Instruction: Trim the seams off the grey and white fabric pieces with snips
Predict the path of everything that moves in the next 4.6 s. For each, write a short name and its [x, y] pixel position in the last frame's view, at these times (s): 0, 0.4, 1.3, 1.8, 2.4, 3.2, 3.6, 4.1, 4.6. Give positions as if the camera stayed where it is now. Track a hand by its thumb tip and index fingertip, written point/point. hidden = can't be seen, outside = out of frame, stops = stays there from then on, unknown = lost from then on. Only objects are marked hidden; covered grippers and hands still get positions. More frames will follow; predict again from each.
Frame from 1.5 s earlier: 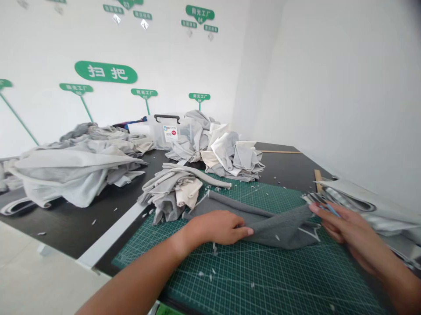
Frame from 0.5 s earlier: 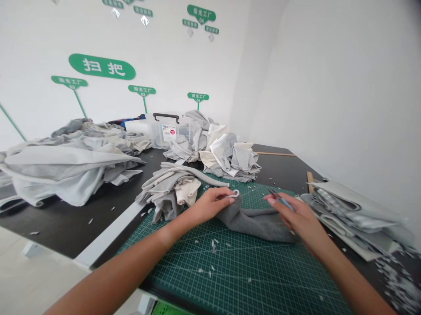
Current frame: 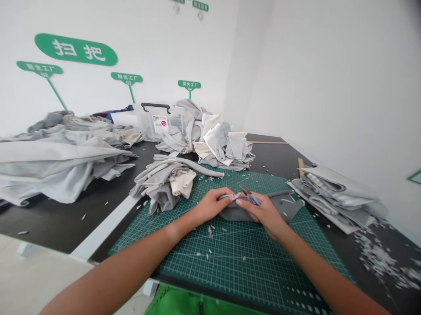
blue-handled snips: [250, 197] [252, 196] [251, 197] [251, 198] [248, 201] [244, 203] [243, 203] stops
left hand: [235, 197]/[237, 201] [233, 194]/[235, 198] [239, 205]/[237, 206] [236, 197]/[236, 198] [235, 195]/[237, 199] [234, 193]/[236, 199] [234, 195]/[237, 199] stops
right hand: [239, 199]/[237, 199] [240, 198]/[241, 199] [239, 199]/[240, 202] [240, 198]/[239, 201] [239, 199]/[238, 203] [239, 199]/[241, 210] [239, 199]/[242, 211] stops

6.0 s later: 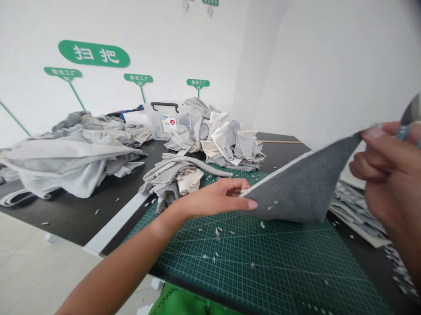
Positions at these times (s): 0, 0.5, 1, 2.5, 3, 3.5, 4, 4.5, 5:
dark grey fabric piece: [306, 188] [313, 159] [303, 148] [304, 100] [270, 229] [269, 243] [267, 242] stops
blue-handled snips: hidden hidden outside outside [334, 190] [282, 203] [279, 204] [271, 207] [272, 208]
left hand: [261, 205]/[252, 207] [245, 152]/[243, 157] [235, 99]/[231, 103] [244, 39]/[235, 64] [258, 182]/[254, 186] [264, 204]/[259, 206] [258, 195]/[259, 201] [257, 195]/[256, 196] [258, 195]/[258, 198]

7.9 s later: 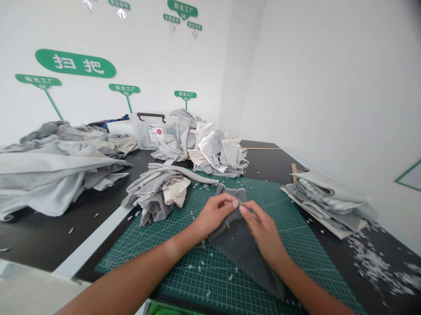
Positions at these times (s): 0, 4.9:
dark grey fabric piece: [243, 245] [115, 80]
left hand: [239, 203]/[240, 206] [119, 114]/[120, 90]

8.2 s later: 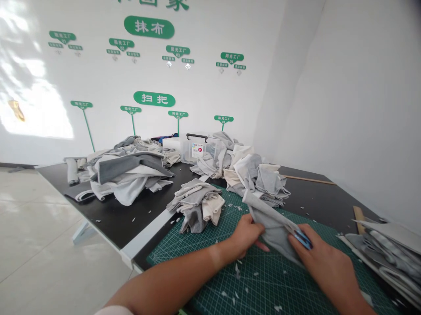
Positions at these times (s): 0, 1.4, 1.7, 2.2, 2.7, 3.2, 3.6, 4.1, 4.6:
blue-handled snips: [301, 238] [294, 241] [294, 239] [294, 241] [295, 242] [293, 240] [291, 239] [295, 235] [289, 240]
light grey fabric piece: [276, 229] [276, 237] [278, 238] [275, 235] [275, 235] [276, 234] [275, 234] [276, 235] [275, 240]
left hand: [267, 232]/[270, 225] [243, 223]/[240, 211] [250, 229]/[254, 232] [251, 231]/[258, 228] [256, 228]/[257, 227] [252, 233]/[257, 219] [252, 234]/[260, 221] [252, 237]/[263, 225] [254, 240]/[270, 236]
right hand: [296, 239]/[297, 237] [291, 237]/[296, 239] [293, 238]/[294, 238] [292, 240]/[287, 235] [292, 239]/[286, 236] [293, 240]/[286, 231] [292, 239]/[288, 227] [294, 233]/[294, 230] [286, 238]/[285, 236]

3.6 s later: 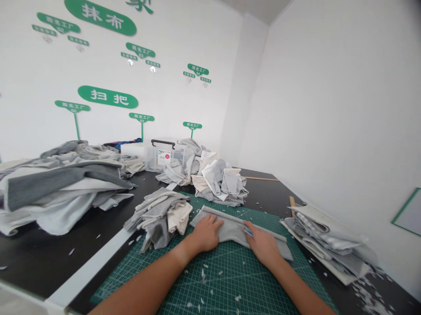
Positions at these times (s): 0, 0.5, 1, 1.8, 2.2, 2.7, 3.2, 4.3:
blue-handled snips: [248, 232] [250, 228] [246, 233] [246, 232] [245, 234] [245, 231] [246, 234] [224, 223]
light grey fabric piece: [236, 230] [236, 231] [235, 237] [233, 233] [232, 234] [230, 231] [230, 232] [252, 239]
left hand: [217, 235]/[224, 221] [216, 238]/[226, 224] [217, 241]/[231, 234] [219, 230]/[221, 221] [218, 226]/[219, 215] [209, 218]/[209, 212] [206, 214]/[207, 214] [219, 220]/[220, 218]
right hand: [248, 232]/[245, 222] [250, 227]/[250, 223] [243, 232]/[243, 231] [242, 231]/[240, 226] [241, 232]/[240, 227] [242, 232]/[240, 227] [243, 232]/[240, 228] [224, 223]/[222, 219]

